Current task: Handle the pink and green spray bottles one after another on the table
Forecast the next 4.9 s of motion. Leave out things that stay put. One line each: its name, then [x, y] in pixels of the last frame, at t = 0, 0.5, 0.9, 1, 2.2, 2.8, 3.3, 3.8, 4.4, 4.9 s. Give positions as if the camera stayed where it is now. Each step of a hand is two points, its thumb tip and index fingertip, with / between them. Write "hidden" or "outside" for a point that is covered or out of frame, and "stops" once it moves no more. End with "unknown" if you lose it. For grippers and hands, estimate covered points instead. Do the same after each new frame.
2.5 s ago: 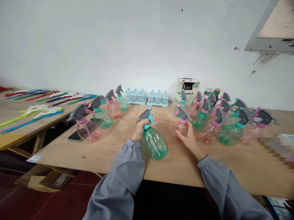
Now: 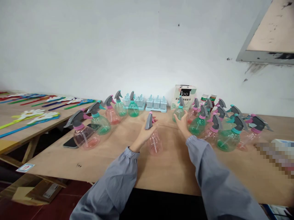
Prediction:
pink spray bottle with pink collar: [154, 138] [152, 142] [153, 148] [152, 147] [154, 142] [130, 128] [125, 117] [126, 114] stops
green spray bottle with teal collar: [179, 112] [176, 122] [176, 133] [176, 133] [175, 134] [175, 134] [174, 134] [174, 134] [163, 138] [157, 140]
left hand: [159, 124]/[155, 117] [151, 121]/[155, 119] [150, 127]/[151, 126] [151, 127]/[152, 127] [149, 125]/[151, 123] [133, 114]/[130, 114] [132, 115]/[125, 112] unknown
right hand: [174, 114]/[183, 110] [171, 125]/[181, 118] [171, 139]/[180, 129] [171, 138]/[180, 129] [170, 139]/[179, 129] [170, 139]/[178, 128] [169, 140]/[177, 129] [167, 141]/[176, 132] [188, 140]/[186, 134] [209, 127]/[218, 126]

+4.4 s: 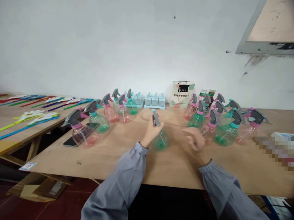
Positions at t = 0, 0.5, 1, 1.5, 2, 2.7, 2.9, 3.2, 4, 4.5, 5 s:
green spray bottle with teal collar: [160, 135] [153, 137] [155, 144] [154, 146] [154, 141] [150, 141] [132, 130] [113, 128] [116, 120] stops
pink spray bottle with pink collar: [209, 130] [205, 131] [184, 131] [182, 131] [182, 132] [182, 132] [183, 132] [182, 132] [181, 132] [169, 136] [154, 137]
left hand: [163, 123]/[159, 115] [151, 121]/[152, 116] [153, 127]/[154, 124] [154, 127]/[155, 124] [152, 125]/[153, 122] [153, 125]/[154, 124] [136, 117]/[135, 113] [119, 114]/[116, 114] [116, 114]/[100, 110] [176, 133]/[166, 116] [156, 120]/[154, 113]
right hand: [185, 137]/[183, 131] [207, 123]/[216, 122] [184, 127]/[188, 122] [181, 131]/[190, 121] [181, 130]/[189, 123] [182, 130]/[188, 124] [180, 131]/[186, 125] [179, 131]/[185, 125] [177, 132]/[183, 126] [166, 145]/[167, 131] [191, 116]/[203, 113]

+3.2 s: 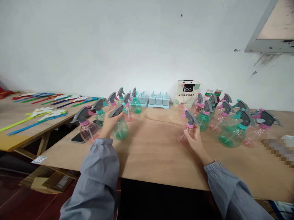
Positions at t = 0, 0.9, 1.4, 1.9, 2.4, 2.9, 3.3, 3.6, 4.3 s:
green spray bottle with teal collar: [120, 125] [122, 118] stops
pink spray bottle with pink collar: [187, 131] [186, 132] [174, 135] [159, 136] [159, 141] [158, 143] [158, 140] [160, 138] hidden
green spray bottle with pink collar: [204, 119] [204, 119] [204, 119] [203, 117] [186, 130] stops
left hand: [125, 112]/[122, 112] [122, 112]/[107, 108] [181, 133]/[171, 115] [161, 119]/[160, 112] [155, 125]/[157, 120] [158, 127]/[158, 124] [158, 126]/[159, 124] [156, 125]/[157, 123] unknown
right hand: [184, 131]/[190, 125] [182, 131]/[188, 126] [170, 144]/[171, 130] [196, 116]/[208, 113] [180, 131]/[188, 123] [180, 132]/[188, 122] [180, 132]/[188, 122] [179, 132]/[187, 123] [179, 132]/[185, 124]

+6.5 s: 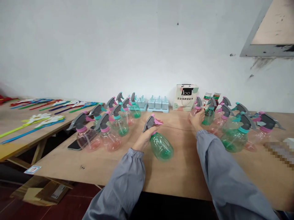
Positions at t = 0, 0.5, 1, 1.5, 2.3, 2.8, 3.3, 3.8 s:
green spray bottle with pink collar: [160, 142] [161, 145] [161, 148] [160, 151] [162, 149] [145, 132] [147, 127] [148, 107]
pink spray bottle with pink collar: [196, 110] [187, 132] [185, 133] [184, 133] stops
left hand: [160, 126]/[158, 119] [156, 128]/[158, 122] [156, 132]/[158, 128] [156, 131]/[158, 128] [157, 131]/[158, 130] [150, 120]/[150, 118] [150, 132]/[142, 123] [154, 112]/[145, 107]
right hand: [189, 112]/[201, 108] [181, 135]/[191, 125] [179, 137]/[190, 127] [180, 137]/[188, 126] [179, 137]/[187, 126] [179, 138]/[186, 127] stops

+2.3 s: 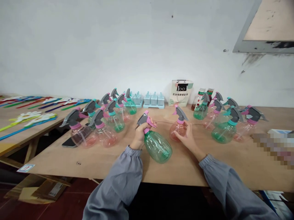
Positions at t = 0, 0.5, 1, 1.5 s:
green spray bottle with pink collar: [156, 142] [141, 127] [142, 122] [143, 103]
left hand: [151, 125]/[153, 124] [146, 116]/[145, 113] [146, 127]/[138, 118] [149, 108]/[141, 102]

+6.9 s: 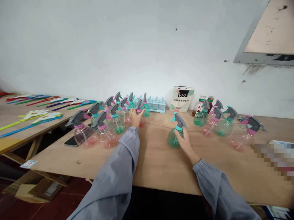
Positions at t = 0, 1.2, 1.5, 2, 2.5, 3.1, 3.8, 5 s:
green spray bottle with teal collar: [176, 134] [154, 138] [155, 139] [156, 139] [159, 145] [161, 141] [152, 135] [136, 120]
pink spray bottle with pink collar: [212, 125] [212, 125] [212, 124] [183, 133] [182, 133] stops
left hand: [143, 110]/[139, 112] [160, 124]/[159, 119] [158, 123]/[159, 120] [151, 125]/[152, 121] [156, 129]/[158, 126] [155, 127]/[156, 124] [152, 124]/[153, 120] unknown

